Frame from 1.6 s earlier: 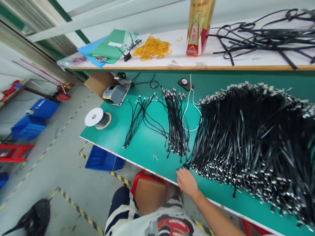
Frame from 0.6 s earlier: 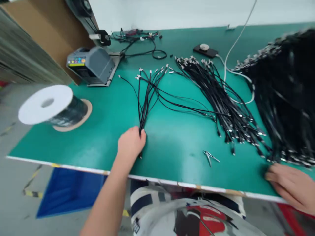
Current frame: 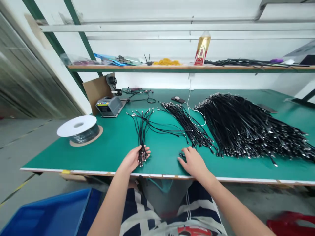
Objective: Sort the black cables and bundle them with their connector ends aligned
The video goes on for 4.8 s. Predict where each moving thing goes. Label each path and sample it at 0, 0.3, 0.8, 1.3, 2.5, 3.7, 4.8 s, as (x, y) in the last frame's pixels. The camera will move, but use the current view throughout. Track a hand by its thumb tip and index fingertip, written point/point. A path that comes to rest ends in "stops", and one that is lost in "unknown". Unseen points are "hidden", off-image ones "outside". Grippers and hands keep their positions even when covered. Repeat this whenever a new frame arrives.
small bunch of black cables: (143, 134) (147, 134) (152, 127) (154, 129) (154, 130) (152, 128) (151, 127)
metal nail clipper: (181, 155) (177, 149) (165, 142) (165, 139) (162, 137) (159, 141) (164, 137)
left hand: (143, 147)/(146, 147) (156, 143)/(154, 142) (161, 137)/(162, 140) (161, 137)/(161, 139) (161, 139)/(163, 137) (161, 138)/(163, 139) (160, 136)/(160, 139)
right hand: (180, 158)/(182, 153) (179, 151)/(177, 152) (161, 145)/(163, 142) (160, 143)/(163, 141) (164, 140)/(161, 138) (160, 144)/(158, 144) (165, 139)/(164, 139)

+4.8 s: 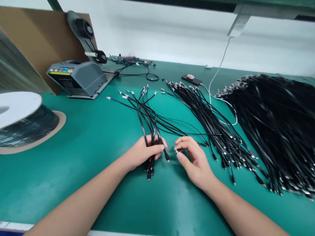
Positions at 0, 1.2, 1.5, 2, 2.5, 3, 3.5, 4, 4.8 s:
metal nail clipper: (178, 151) (173, 155) (174, 155) (172, 155) (171, 157) (171, 157) (167, 165) (174, 158) (176, 151)
left hand: (167, 146)/(166, 148) (170, 150)/(169, 151) (171, 149)/(170, 151) (171, 153)/(159, 154) (170, 153)/(159, 154) (170, 153)/(158, 154) (170, 152)/(159, 152) (169, 150)/(167, 147) (172, 147)/(165, 149)
right hand: (176, 154)/(174, 152) (175, 153)/(170, 154) (175, 152)/(171, 155) (176, 157)/(171, 154) (174, 158)/(169, 155) (173, 156)/(168, 156) (167, 164)/(164, 163) (180, 156)/(175, 155) (173, 159)/(168, 156)

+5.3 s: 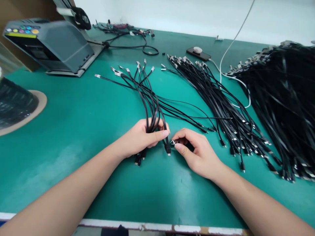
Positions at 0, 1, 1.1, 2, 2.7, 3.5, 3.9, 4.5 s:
metal nail clipper: (175, 143) (173, 144) (174, 144) (176, 155) (172, 147) (184, 129) (179, 134) (168, 153)
right hand: (175, 144)/(173, 143) (175, 144)/(171, 146) (174, 143)/(170, 145) (176, 155)/(170, 153) (172, 149)/(168, 148) (181, 131)/(180, 128) (178, 136)/(177, 135) (167, 157)/(166, 154)

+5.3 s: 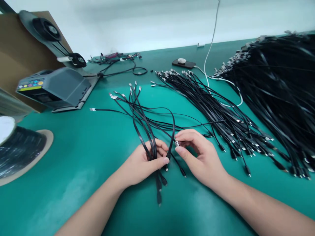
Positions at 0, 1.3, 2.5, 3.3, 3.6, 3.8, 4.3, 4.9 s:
metal nail clipper: (179, 144) (179, 158) (175, 149) (170, 155) (171, 156) (177, 154) (166, 172) (174, 148)
left hand: (170, 160)/(166, 152) (166, 159)/(167, 151) (173, 160)/(166, 162) (172, 159)/(162, 155) (172, 160)/(162, 155) (169, 159)/(162, 155) (167, 157)/(169, 148) (171, 163)/(164, 165)
right hand: (177, 147)/(175, 144) (180, 159)/(177, 155) (174, 151)/(172, 147) (173, 156)/(170, 154) (174, 156)/(170, 154) (179, 158)/(176, 154) (170, 175)/(164, 175) (173, 151)/(172, 146)

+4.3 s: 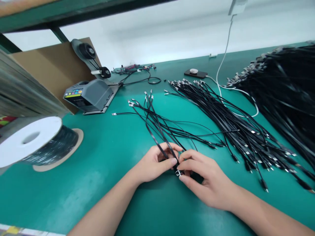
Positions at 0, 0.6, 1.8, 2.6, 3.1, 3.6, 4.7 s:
small bunch of black cables: (159, 128) (163, 129) (162, 130) (164, 132) (167, 131) (168, 131) (170, 133)
metal nail clipper: (180, 173) (187, 151) (191, 158) (182, 160) (188, 154) (187, 157) (187, 162)
left hand: (180, 160)/(182, 152) (183, 166)/(176, 167) (185, 163)/(176, 163) (191, 176)/(180, 178) (184, 166)/(178, 178) (187, 169)/(180, 182) (186, 175)/(178, 187)
right hand: (183, 176)/(177, 175) (186, 154)/(185, 150) (192, 160)/(188, 155) (182, 163)/(181, 159) (189, 156)/(186, 153) (188, 157)/(185, 157) (189, 159)/(187, 162)

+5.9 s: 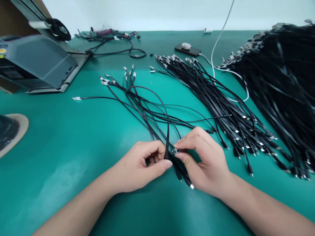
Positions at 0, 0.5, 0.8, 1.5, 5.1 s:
small bunch of black cables: (152, 120) (151, 119) (151, 119) (152, 119) (144, 126)
metal nail clipper: (177, 151) (173, 153) (172, 153) (173, 154) (81, 167)
right hand: (180, 151)/(177, 150) (177, 154)/(173, 153) (177, 155)/(172, 154) (178, 152)/(174, 155) (146, 146)/(149, 132)

